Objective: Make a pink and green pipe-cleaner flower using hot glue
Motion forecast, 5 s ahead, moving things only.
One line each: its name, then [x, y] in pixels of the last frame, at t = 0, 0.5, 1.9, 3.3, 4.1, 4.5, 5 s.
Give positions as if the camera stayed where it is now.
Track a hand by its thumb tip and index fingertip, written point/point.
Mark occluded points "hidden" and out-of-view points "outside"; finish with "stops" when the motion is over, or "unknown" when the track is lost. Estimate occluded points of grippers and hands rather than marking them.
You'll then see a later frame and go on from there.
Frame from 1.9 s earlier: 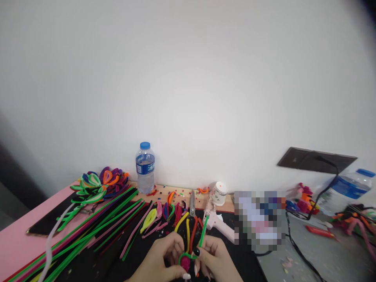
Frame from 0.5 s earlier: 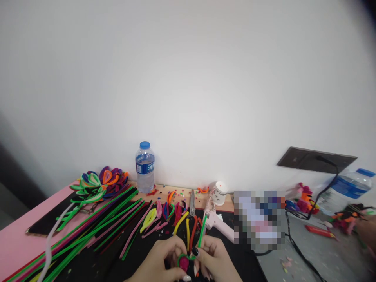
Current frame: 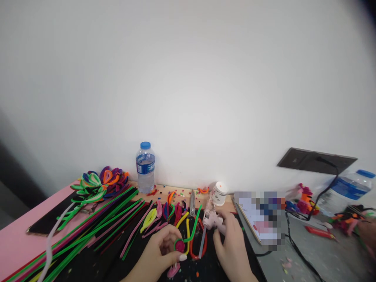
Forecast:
pink and green pipe-cleaner flower: [182, 244] [179, 237] [176, 233] [176, 232] [176, 232] [176, 232] [173, 227]
pale pink hot glue gun: [212, 220] [211, 220] [209, 234] [209, 236] [208, 236] [209, 234] [212, 225]
left hand: [185, 258]/[179, 244] [182, 244]/[177, 234] [180, 238]/[175, 229] [179, 237]/[174, 229] [179, 235]/[174, 228] [179, 236]/[174, 228] [177, 230]/[172, 224]
right hand: [219, 229]/[216, 215] [223, 232]/[217, 216] [200, 247]/[197, 231] [199, 251]/[198, 236] [200, 250]/[196, 233] [199, 246]/[197, 231] [209, 229]/[207, 231]

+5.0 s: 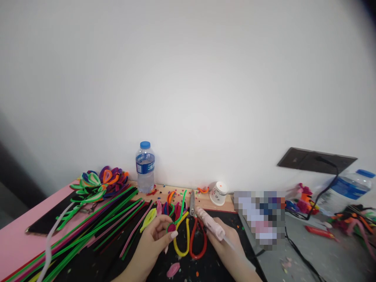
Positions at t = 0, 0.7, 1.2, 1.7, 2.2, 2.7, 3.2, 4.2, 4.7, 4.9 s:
pink and green pipe-cleaner flower: [173, 227] [174, 228] [175, 230] [180, 242] [184, 255] [183, 252] [182, 249] [181, 245] stops
pale pink hot glue gun: [212, 225] [213, 217] [213, 218] stops
left hand: [177, 230]/[172, 224] [178, 233]/[173, 226] [179, 235]/[174, 227] [185, 253]/[178, 240] [187, 272]/[182, 254] [187, 267]/[180, 251] [187, 262]/[179, 246] [186, 258]/[178, 242] stops
right hand: [209, 229]/[207, 231] [221, 226]/[216, 217] [225, 227]/[218, 216] [214, 226]/[210, 215] [204, 236]/[209, 238] [206, 232]/[210, 239] [205, 233]/[211, 241] [203, 237]/[209, 243] stops

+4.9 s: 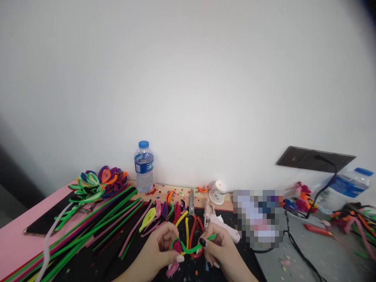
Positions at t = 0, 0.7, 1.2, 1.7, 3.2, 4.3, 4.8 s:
right hand: [201, 237]/[207, 242] [199, 240]/[206, 245] [198, 243]/[205, 247] [197, 244]/[205, 247] [197, 245]/[205, 247] [196, 246]/[204, 248] [196, 248]/[203, 249]

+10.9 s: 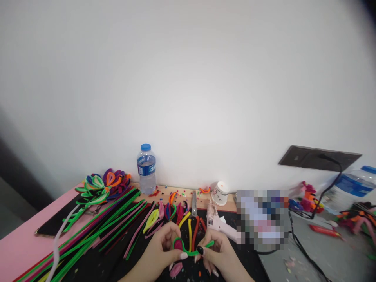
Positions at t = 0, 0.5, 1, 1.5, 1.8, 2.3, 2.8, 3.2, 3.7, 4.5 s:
pink and green pipe-cleaner flower: [180, 245] [180, 246] [180, 246] [180, 246] [181, 246] [180, 246] [181, 246] [181, 244] [186, 243] [188, 255]
left hand: [188, 256]/[178, 242] [189, 257]/[178, 243] [189, 257]/[178, 243] [189, 256]/[179, 242] [189, 257]/[178, 243] [188, 258]/[177, 244] [188, 258]/[178, 243] [188, 254]/[179, 241] [186, 242]/[183, 239] [190, 267]/[186, 250]
right hand: [198, 246]/[206, 249] [199, 246]/[206, 248] [199, 245]/[206, 248] [198, 246]/[206, 248] [199, 246]/[206, 249] [198, 246]/[205, 248] [198, 245]/[206, 248] [201, 240]/[207, 245] [207, 230]/[209, 235] [206, 231]/[208, 236]

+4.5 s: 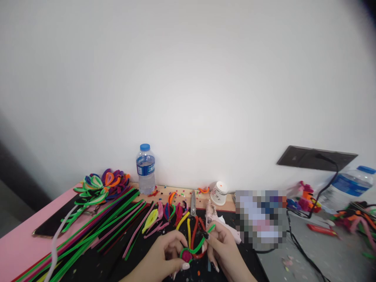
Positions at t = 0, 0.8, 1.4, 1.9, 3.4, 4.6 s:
pink and green pipe-cleaner flower: [187, 255] [187, 255] [187, 259] [188, 263] [180, 231] [180, 233]
pale pink hot glue gun: [214, 219] [214, 219] [214, 219] [214, 219] [222, 220] [211, 230]
left hand: [189, 267]/[185, 250] [186, 268]/[184, 254] [188, 270]/[186, 261] [188, 274]/[187, 266] [181, 234]/[177, 228] [183, 238]/[179, 231]
right hand: [205, 230]/[207, 236] [204, 233]/[207, 240] [204, 233]/[207, 238] [201, 234]/[206, 239] [214, 227]/[214, 226] [207, 240]/[209, 240]

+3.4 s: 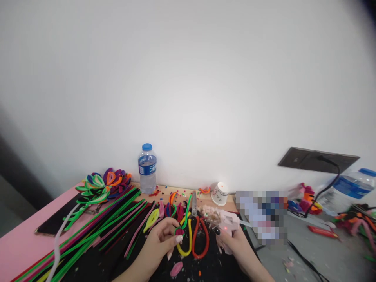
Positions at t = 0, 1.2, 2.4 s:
pale pink hot glue gun: [223, 220] [213, 231] [211, 233]
right hand: [215, 227]/[215, 226] [208, 240]/[209, 240] [206, 244]/[204, 237]

